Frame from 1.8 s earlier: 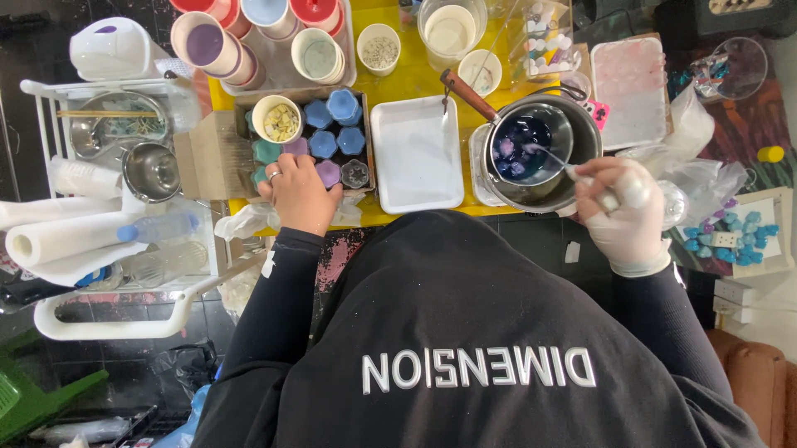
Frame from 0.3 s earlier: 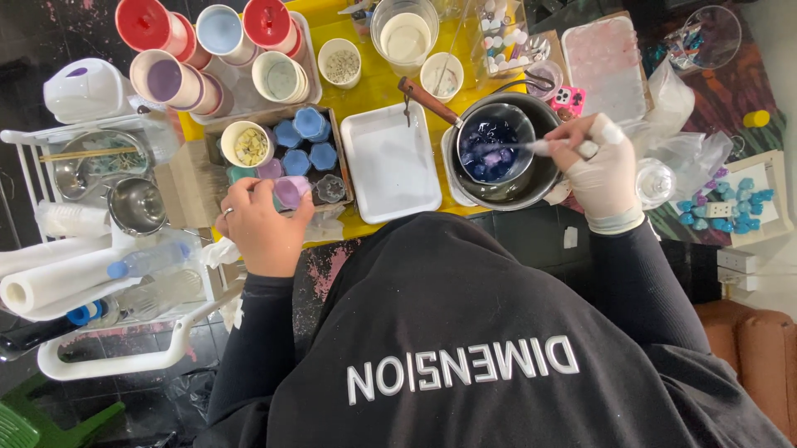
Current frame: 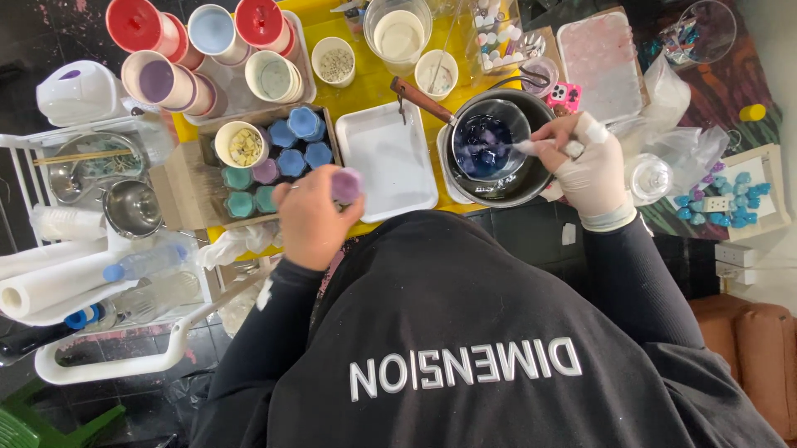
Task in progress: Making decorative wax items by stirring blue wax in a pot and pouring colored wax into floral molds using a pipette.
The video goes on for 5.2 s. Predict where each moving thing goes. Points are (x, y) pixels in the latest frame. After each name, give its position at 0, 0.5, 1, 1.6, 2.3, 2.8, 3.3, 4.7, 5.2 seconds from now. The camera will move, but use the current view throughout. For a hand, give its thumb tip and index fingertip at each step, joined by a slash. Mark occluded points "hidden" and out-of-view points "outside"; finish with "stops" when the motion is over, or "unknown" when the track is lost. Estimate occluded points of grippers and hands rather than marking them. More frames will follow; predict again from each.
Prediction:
metal spoon with white handle: (523, 147) (528, 138) (544, 139) (539, 136) (549, 133) (538, 131) (535, 135) (532, 141) (542, 139)
purple flower mold: (345, 185) (408, 185) stops
purple flower mold: (265, 171) (265, 171) (265, 171) (265, 171) (265, 171) (265, 171) (265, 176) (397, 156) (397, 156)
paper cup of yellow dried flowers: (240, 146) (240, 146) (242, 140) (293, 117) (336, 58) stops
left hand: (360, 196)/(344, 177) (412, 201)/(406, 174) (278, 156)/(203, 142) (312, 137)/(268, 86) (359, 86)/(329, 33) (281, 195)/(249, 174) (280, 190)/(253, 174) (272, 163)/(239, 138) (274, 157)/(241, 131)
right hand: (542, 141)/(561, 141) (547, 141)/(563, 145) (565, 140)/(581, 145) (559, 141)/(576, 144) (562, 150)/(581, 150) (555, 136)/(574, 136) (554, 139)/(571, 139) (557, 148)/(571, 144) (571, 142)/(584, 142)

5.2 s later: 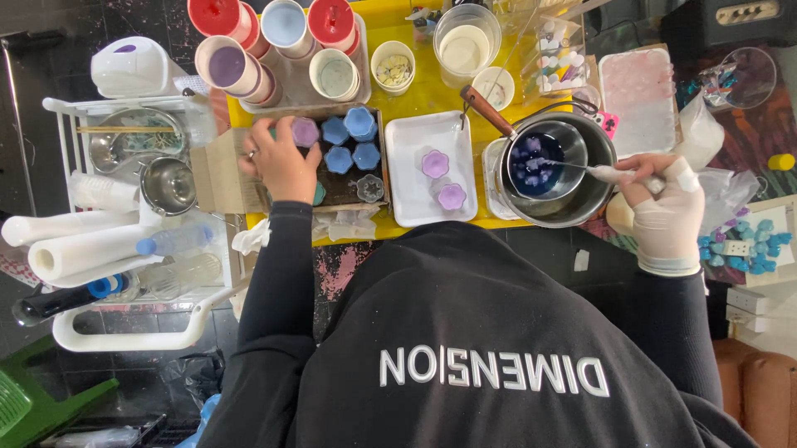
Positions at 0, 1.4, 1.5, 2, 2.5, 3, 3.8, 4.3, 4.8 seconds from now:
metal spoon with white handle: (593, 171) (586, 176) (590, 178) (592, 175) (596, 177) (615, 216) (611, 200) (641, 175) (629, 187)
purple flower mold: (304, 131) (431, 202) stops
left hand: (319, 152)/(293, 123) (483, 130)/(501, 92) (493, 128)/(514, 97) (491, 130)/(499, 125) stops
right hand: (623, 177)/(637, 180) (602, 188)/(614, 186) (604, 189)/(618, 185) (614, 183)/(628, 174) (617, 186)/(630, 178) (626, 257)/(634, 247) (650, 205)/(664, 203) (679, 171)/(688, 172) (653, 179)/(675, 178)

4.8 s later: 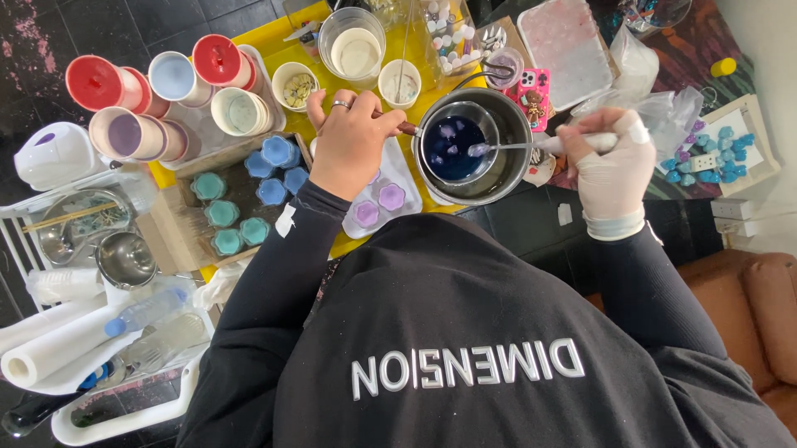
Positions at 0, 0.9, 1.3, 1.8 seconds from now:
metal spoon with white handle: (543, 144) (551, 150) (554, 128) (548, 137)
right hand: (562, 131)/(581, 124) (586, 135)/(603, 137) (597, 121)/(613, 123) (589, 137)/(606, 139)

